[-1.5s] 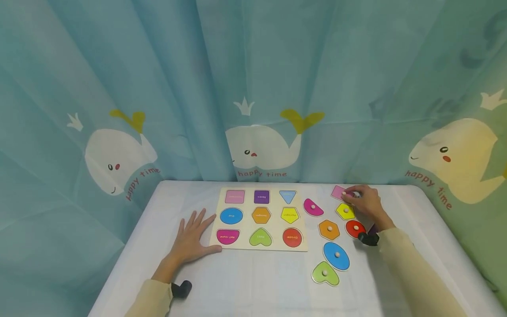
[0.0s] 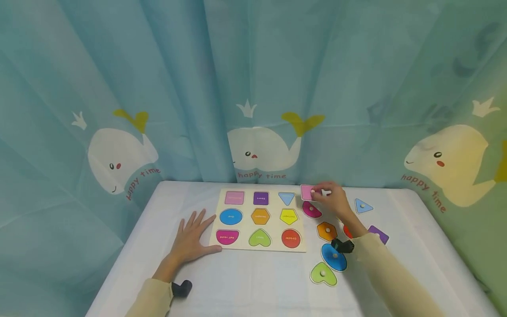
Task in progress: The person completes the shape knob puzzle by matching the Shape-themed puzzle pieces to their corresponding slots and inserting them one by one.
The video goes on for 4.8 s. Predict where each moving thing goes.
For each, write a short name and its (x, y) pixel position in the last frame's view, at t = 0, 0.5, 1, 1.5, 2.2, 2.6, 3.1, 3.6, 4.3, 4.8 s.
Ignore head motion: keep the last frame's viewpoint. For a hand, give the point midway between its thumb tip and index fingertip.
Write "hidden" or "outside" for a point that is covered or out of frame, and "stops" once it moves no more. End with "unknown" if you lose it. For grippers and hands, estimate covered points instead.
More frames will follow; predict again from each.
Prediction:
pink rectangle puzzle piece: (311, 193) (273, 193) (245, 196) (234, 198) stops
right hand: (313, 193) (274, 194) (245, 196) (235, 197) (234, 198) (234, 198) (233, 195) (242, 196) (273, 199) (306, 203)

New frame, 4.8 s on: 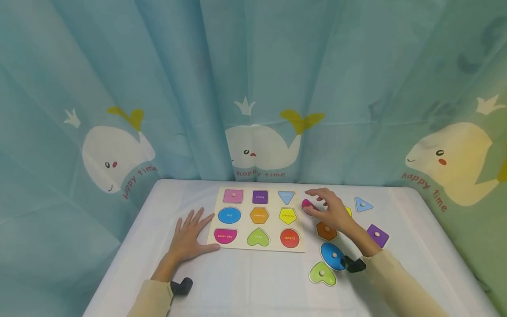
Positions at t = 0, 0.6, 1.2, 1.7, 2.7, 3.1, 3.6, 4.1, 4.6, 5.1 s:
purple square puzzle piece: (378, 236) (378, 236) (378, 236) (378, 236) (377, 236) (376, 235) (374, 228) (362, 209) (335, 197) (304, 191)
right hand: (305, 202) (342, 214) (370, 226) (373, 232) (377, 235) (377, 235) (376, 227) (362, 209) (335, 195) (304, 191)

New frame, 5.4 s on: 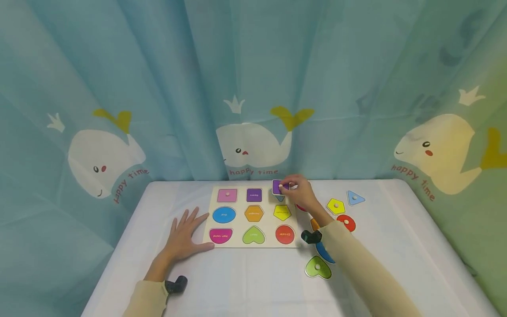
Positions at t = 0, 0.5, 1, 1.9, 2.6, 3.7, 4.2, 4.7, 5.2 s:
purple square puzzle piece: (280, 188) (261, 191) (254, 195) stops
right hand: (280, 188) (261, 191) (254, 195) (253, 196) (255, 194) (315, 192) (346, 193) (357, 196) (357, 199)

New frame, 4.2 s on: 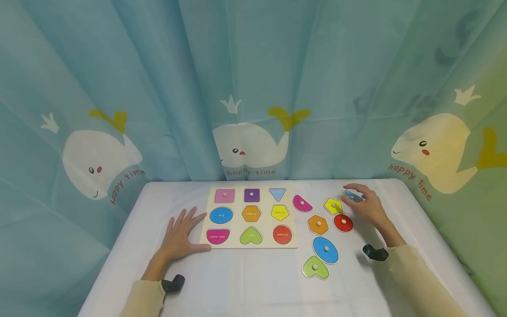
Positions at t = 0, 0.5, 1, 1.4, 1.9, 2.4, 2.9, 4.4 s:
light blue triangle puzzle piece: (353, 196) (353, 196) (351, 198) (351, 198) (352, 197) (350, 197) (334, 190) (277, 192)
right hand: (343, 193) (354, 196) (354, 199) (355, 199) (355, 198) (354, 197) (338, 190) (280, 191)

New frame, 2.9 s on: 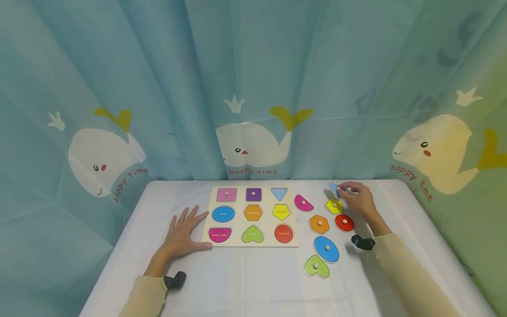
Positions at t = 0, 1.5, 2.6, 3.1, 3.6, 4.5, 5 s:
light blue triangle puzzle piece: (336, 189) (279, 192) stops
right hand: (340, 190) (282, 191) (279, 193) (279, 192) (292, 188) (320, 215) (328, 240)

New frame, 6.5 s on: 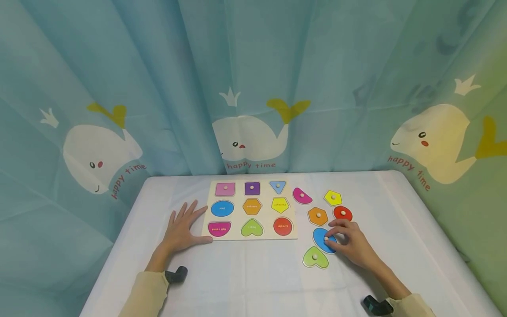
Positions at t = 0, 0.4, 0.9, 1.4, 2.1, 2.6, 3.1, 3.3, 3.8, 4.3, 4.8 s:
blue oval puzzle piece: (326, 240) (325, 240) (322, 221) (310, 205) (289, 188) (267, 188) (243, 194) (235, 198) (225, 206) (222, 209) (222, 209)
right hand: (326, 242) (327, 241) (323, 223) (309, 205) (289, 188) (266, 186) (242, 193) (235, 197) (225, 204) (221, 207) (220, 208)

